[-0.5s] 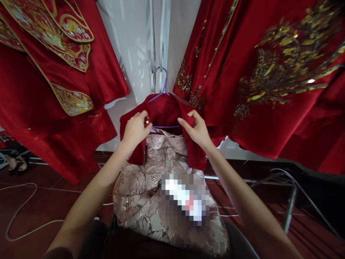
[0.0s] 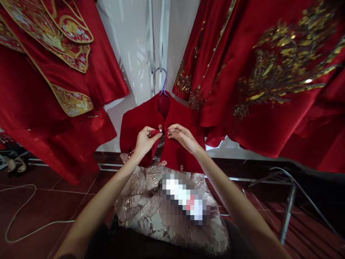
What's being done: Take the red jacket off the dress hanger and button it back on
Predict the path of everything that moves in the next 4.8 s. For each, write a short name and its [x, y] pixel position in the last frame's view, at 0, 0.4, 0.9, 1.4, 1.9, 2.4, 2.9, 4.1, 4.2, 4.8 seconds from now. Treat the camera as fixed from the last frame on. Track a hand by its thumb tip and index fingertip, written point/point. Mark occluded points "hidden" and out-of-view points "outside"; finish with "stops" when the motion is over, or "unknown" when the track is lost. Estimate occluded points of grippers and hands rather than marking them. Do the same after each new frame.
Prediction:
left hand: [161, 134]/[158, 133] [160, 136]/[163, 133] [165, 134]/[165, 134] [167, 133]/[167, 133] [154, 140]/[154, 136] [149, 144]/[145, 140] [146, 144]/[146, 139] [145, 140]/[144, 137] [145, 139]/[144, 137] [143, 156]/[144, 153]
right hand: [173, 134]/[170, 130] [168, 133]/[168, 129] [170, 130]/[169, 125] [169, 132]/[167, 123] [184, 154]/[177, 143] [178, 139]/[178, 131] [148, 145]/[150, 140] [149, 136]/[149, 127] [149, 136]/[148, 127] [174, 150]/[170, 150]

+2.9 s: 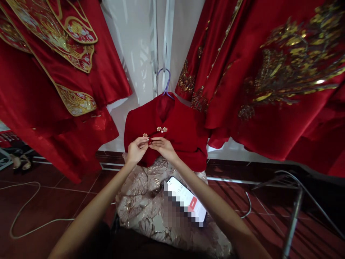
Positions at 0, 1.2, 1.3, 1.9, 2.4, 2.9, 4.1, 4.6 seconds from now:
left hand: [149, 145]/[149, 140] [147, 141]/[147, 137] [147, 140]/[147, 138] [145, 157]/[147, 154] [150, 161]/[146, 151] [147, 157]/[146, 154] [159, 163]/[157, 160] [159, 162]/[158, 159]
right hand: [151, 146]/[153, 141] [152, 137]/[152, 128] [152, 137]/[151, 127] [177, 152]/[173, 151] [171, 160]/[173, 155] [173, 156]/[174, 154] [162, 160]/[160, 158] [163, 159]/[160, 156]

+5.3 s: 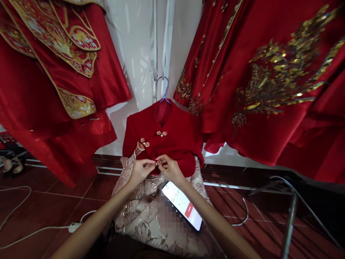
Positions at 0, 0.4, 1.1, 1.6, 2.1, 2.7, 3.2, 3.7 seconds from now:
left hand: [156, 166]/[156, 164] [153, 163]/[150, 159] [155, 168]/[155, 167] [157, 167]/[157, 165] [157, 167]/[155, 165] [145, 144]/[146, 145] [147, 144]/[146, 146] [163, 139]/[164, 135]
right hand: [159, 164]/[156, 160] [164, 170]/[160, 165] [161, 169]/[160, 163] [161, 165]/[158, 163] [159, 165]/[158, 161] [165, 161]/[165, 159] [165, 162]/[165, 160] [172, 165]/[169, 167]

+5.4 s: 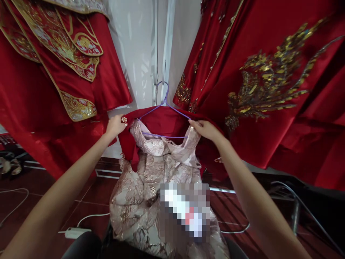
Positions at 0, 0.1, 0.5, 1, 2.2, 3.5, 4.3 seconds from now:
red jacket with flower buttons: [164, 121] [165, 122] [127, 163] [122, 163] stops
right hand: [189, 123]/[194, 130] [196, 121]/[200, 131] [201, 117]/[201, 119] [199, 118]/[197, 120] [221, 130]/[220, 131] [196, 115]/[197, 119] [198, 114]/[199, 119]

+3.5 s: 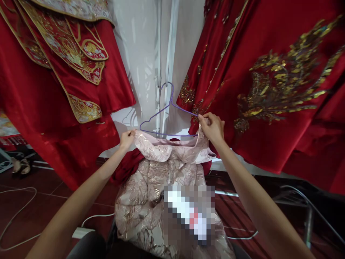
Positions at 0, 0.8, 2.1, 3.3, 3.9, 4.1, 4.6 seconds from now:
red jacket with flower buttons: [127, 165] [127, 165] [127, 165] [124, 161] [146, 138] [147, 143] [144, 143]
left hand: [136, 131]/[138, 135] [124, 125]/[128, 129] [135, 137]/[134, 135] [124, 148]/[123, 148] [155, 103]/[154, 109] [159, 114]/[156, 113] [156, 119]/[155, 118]
right hand: [200, 117]/[201, 121] [202, 116]/[204, 121] [202, 115]/[204, 121] [199, 116]/[202, 123] [196, 121]/[200, 128] [195, 122]/[199, 129] [187, 128]/[191, 129]

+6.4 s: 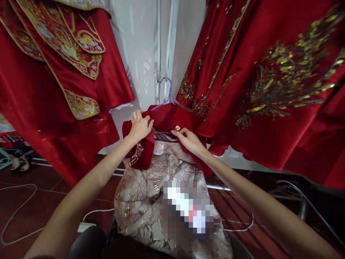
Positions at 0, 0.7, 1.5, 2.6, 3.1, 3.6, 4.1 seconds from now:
red jacket with flower buttons: [164, 122] [166, 137] stops
left hand: [153, 122]/[150, 122] [165, 135]/[166, 131] [165, 135]/[166, 133] [164, 136]/[168, 134] [144, 150]/[143, 144] [149, 149]/[147, 145] [151, 149]/[150, 145]
right hand: [175, 133]/[179, 136] [170, 133]/[168, 128] [171, 132]/[167, 127] [168, 141]/[177, 124] [183, 152]/[185, 142] [160, 149]/[159, 147] [153, 148]/[154, 142]

